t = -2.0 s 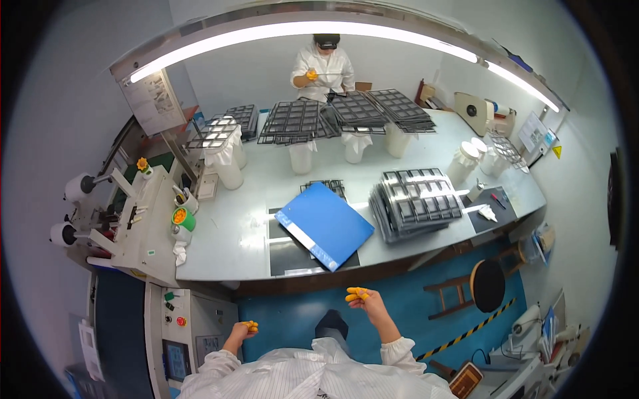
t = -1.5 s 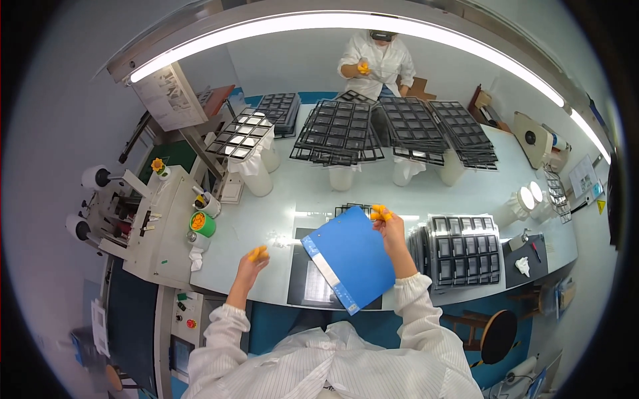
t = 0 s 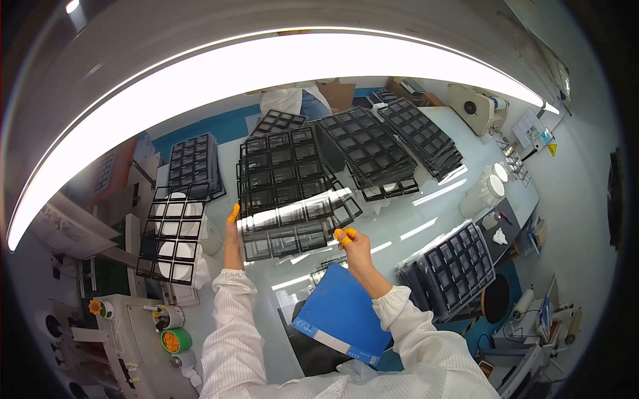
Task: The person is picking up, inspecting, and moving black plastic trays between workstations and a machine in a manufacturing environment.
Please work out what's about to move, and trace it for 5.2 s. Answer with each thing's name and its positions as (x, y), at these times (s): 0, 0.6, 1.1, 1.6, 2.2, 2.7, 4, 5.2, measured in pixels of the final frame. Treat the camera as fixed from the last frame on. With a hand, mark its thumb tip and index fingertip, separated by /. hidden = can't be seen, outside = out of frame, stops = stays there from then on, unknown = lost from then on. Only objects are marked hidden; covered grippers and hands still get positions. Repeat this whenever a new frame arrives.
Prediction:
stack of black plastic grid trays: (288, 190) (358, 159) (372, 153) (375, 153) (374, 153) (371, 152) (389, 169) hidden
left hand: (234, 206)/(244, 203) (318, 167)/(325, 165) (341, 157)/(345, 155) (331, 156)/(338, 154) (341, 137)/(350, 142) (331, 140)/(340, 141) (337, 153)/(349, 152) unknown
right hand: (338, 231)/(336, 232) (420, 183)/(416, 185) (426, 167)/(423, 170) (423, 171)/(430, 181) (425, 165)/(421, 176) (422, 165)/(419, 167) (442, 182)/(435, 181) outside

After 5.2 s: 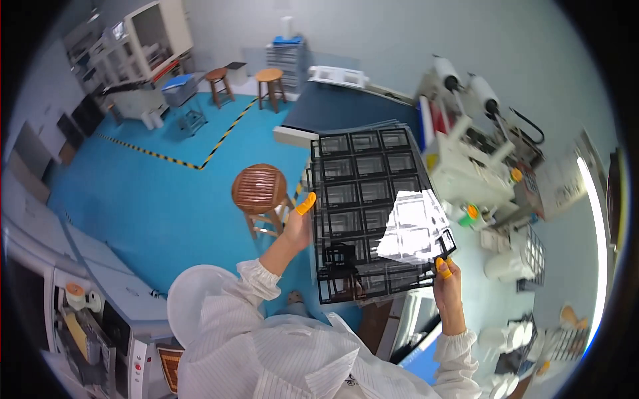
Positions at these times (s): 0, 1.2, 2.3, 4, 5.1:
stack of black plastic grid trays: (374, 212) (198, 129) (285, 72) (327, 80) (327, 80)
left hand: (313, 200)/(332, 199) (156, 119)/(164, 117) (262, 54)/(261, 54) (300, 67)/(303, 71) (294, 60)/(294, 62)
right hand: (443, 265)/(438, 260) (219, 101)/(220, 103) (292, 51)/(293, 52) (323, 55)/(323, 59) (295, 55)/(295, 57)

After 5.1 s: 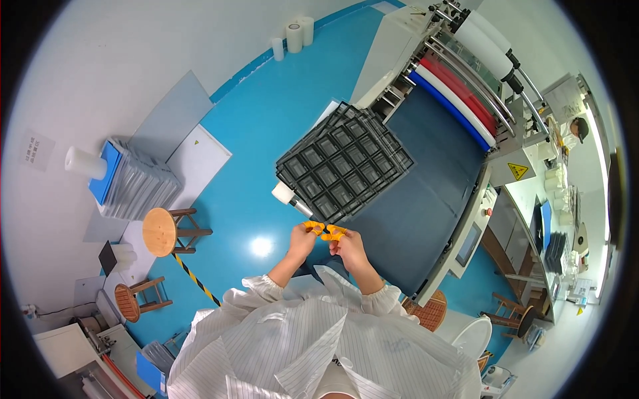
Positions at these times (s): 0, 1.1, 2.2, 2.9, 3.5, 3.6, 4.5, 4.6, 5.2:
single black plastic grid tray: hidden (446, 164) (429, 118) (453, 98) (453, 98) (453, 98) (453, 98) (453, 98) hidden
single black plastic grid tray: hidden hidden hidden (383, 129) (448, 140) (476, 151) (419, 136) (418, 136) (421, 127)
left hand: (318, 227)/(320, 227) (314, 221)/(316, 221) (327, 221)/(328, 216) (354, 196)/(355, 189) (373, 223)/(373, 218) (341, 232)/(343, 228) (328, 235)/(332, 232) (329, 235)/(333, 232) (330, 230)/(332, 231)
right hand: (336, 231)/(330, 230) (431, 236)/(426, 233) (434, 155)/(436, 155) (407, 179)/(400, 175) (451, 191)/(447, 188) (471, 196)/(467, 193) (427, 172)/(424, 171) (426, 173)/(423, 171) (433, 160)/(429, 156)

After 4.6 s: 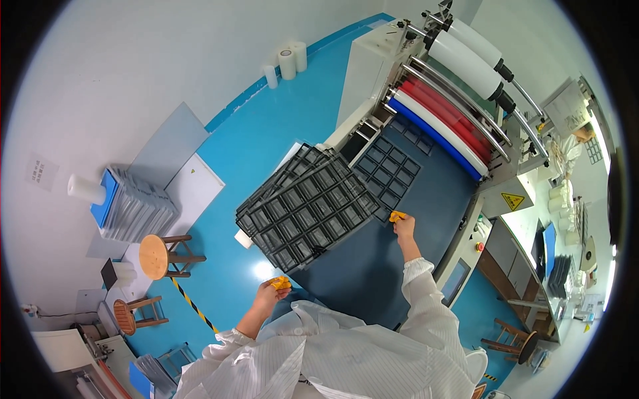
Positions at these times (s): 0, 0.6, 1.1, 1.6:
single black plastic grid tray: (384, 176) (388, 166) (399, 150) (406, 144)
right hand: (395, 216)/(392, 213) (402, 201)/(399, 197) (415, 177)/(410, 175) (426, 176)/(423, 170)

